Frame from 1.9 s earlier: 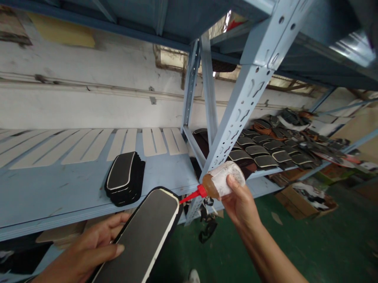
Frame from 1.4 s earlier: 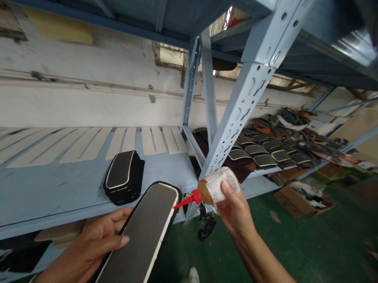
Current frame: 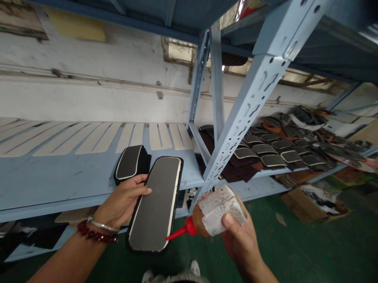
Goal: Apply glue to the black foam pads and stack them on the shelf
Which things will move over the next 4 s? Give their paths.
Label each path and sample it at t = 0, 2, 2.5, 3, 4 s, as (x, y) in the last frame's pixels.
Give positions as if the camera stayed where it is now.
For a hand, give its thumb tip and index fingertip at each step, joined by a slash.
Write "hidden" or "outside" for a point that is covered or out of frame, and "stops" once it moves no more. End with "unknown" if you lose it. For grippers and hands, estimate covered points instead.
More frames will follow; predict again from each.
glue bottle with red nozzle: (215, 212) (247, 209) (253, 214) (261, 221) (264, 189)
black foam pad with white border: (156, 204) (175, 169) (180, 169) (177, 170) hidden
left hand: (155, 192)/(157, 179) (180, 163)/(181, 165) (179, 175)/(177, 171) (178, 170)/(178, 169) unknown
right hand: (227, 215)/(221, 191) (253, 204)/(252, 202) (259, 212)/(256, 209) (266, 218)/(265, 216) (276, 191)/(272, 180)

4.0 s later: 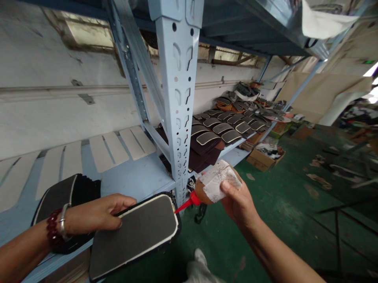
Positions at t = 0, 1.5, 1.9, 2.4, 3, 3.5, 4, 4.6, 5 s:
glue bottle with red nozzle: (214, 183) (213, 188) (208, 196) (200, 207) (192, 228) (187, 232) (184, 218) (189, 182) (180, 214)
black foam pad with white border: hidden (134, 230) (135, 235) (134, 237) (133, 230) (127, 225) (124, 230) (124, 245) (125, 241)
right hand: (223, 182)/(220, 168) (219, 182)/(216, 179) (214, 190)/(211, 187) (207, 202)/(204, 193) (202, 232)/(202, 204) (197, 235)/(197, 207) (192, 215)/(193, 195) (193, 179)/(195, 175) (186, 199)/(182, 199)

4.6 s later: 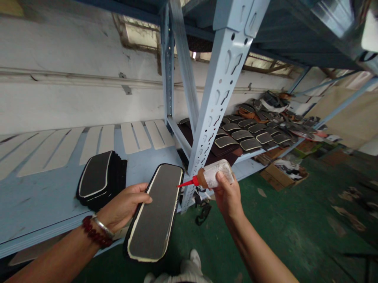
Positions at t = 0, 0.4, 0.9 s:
glue bottle with red nozzle: (213, 175) (202, 201) (204, 185)
black foam pad with white border: (156, 212) (156, 210) (166, 216)
left hand: (157, 202)/(161, 193) (159, 202)/(162, 193) (169, 205)/(171, 196)
right hand: (219, 173)/(219, 170) (211, 189)/(204, 189) (211, 185)/(212, 175)

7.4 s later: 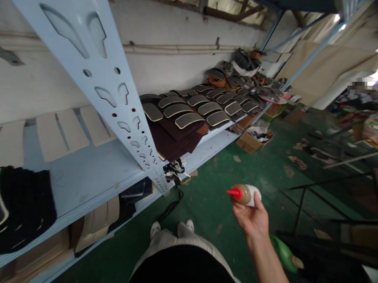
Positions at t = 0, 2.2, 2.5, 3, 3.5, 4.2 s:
glue bottle with red nozzle: (246, 195) (103, 198) (116, 193) (120, 199) (127, 218) (155, 199)
right hand: (252, 193)/(248, 188) (103, 193)/(120, 179) (114, 190)/(133, 171) (124, 195)/(136, 175) (131, 218)/(142, 182) (160, 194)/(164, 188)

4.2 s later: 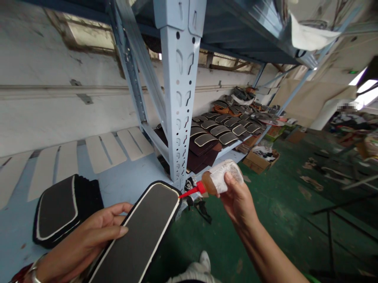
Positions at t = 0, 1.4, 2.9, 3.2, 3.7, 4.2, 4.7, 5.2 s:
glue bottle with red nozzle: (220, 178) (188, 218) (203, 205) (195, 206) (212, 201) (197, 203) (141, 224) (149, 225)
black foam pad with white border: (137, 234) (127, 241) (144, 195) (140, 190) (137, 186) (133, 192) (127, 201) (111, 223)
left hand: (131, 230)/(136, 212) (129, 215)/(129, 204) (129, 200)/(129, 187) (130, 195)/(128, 186) (128, 181)/(131, 181) unknown
right hand: (226, 173)/(222, 173) (197, 214)/(194, 198) (210, 205)/(210, 189) (202, 197)/(200, 195) (214, 196)/(216, 192) (202, 197)/(198, 194) (154, 211)/(145, 211) (157, 209)/(147, 210)

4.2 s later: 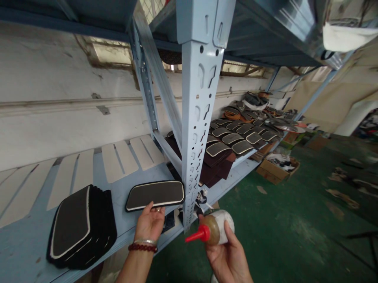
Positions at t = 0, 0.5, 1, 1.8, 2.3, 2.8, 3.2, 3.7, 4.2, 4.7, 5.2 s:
glue bottle with red nozzle: (216, 228) (155, 256) (165, 262) (207, 212) (208, 206) (214, 206) (217, 209) (214, 213) (206, 223) (195, 235) (187, 249)
black foam pad with white border: (145, 208) (140, 220) (123, 250) outside outside outside (120, 281) (123, 280) (129, 279) (132, 265) (129, 258)
right hand: (222, 222)/(216, 216) (170, 240)/(159, 236) (175, 243)/(163, 239) (214, 206)/(204, 194) (216, 204)/(214, 185) (221, 201)/(219, 194) (223, 203)/(220, 198) (221, 208)/(218, 203) (213, 218)/(210, 211) (202, 230)/(199, 218) (195, 243)/(193, 225)

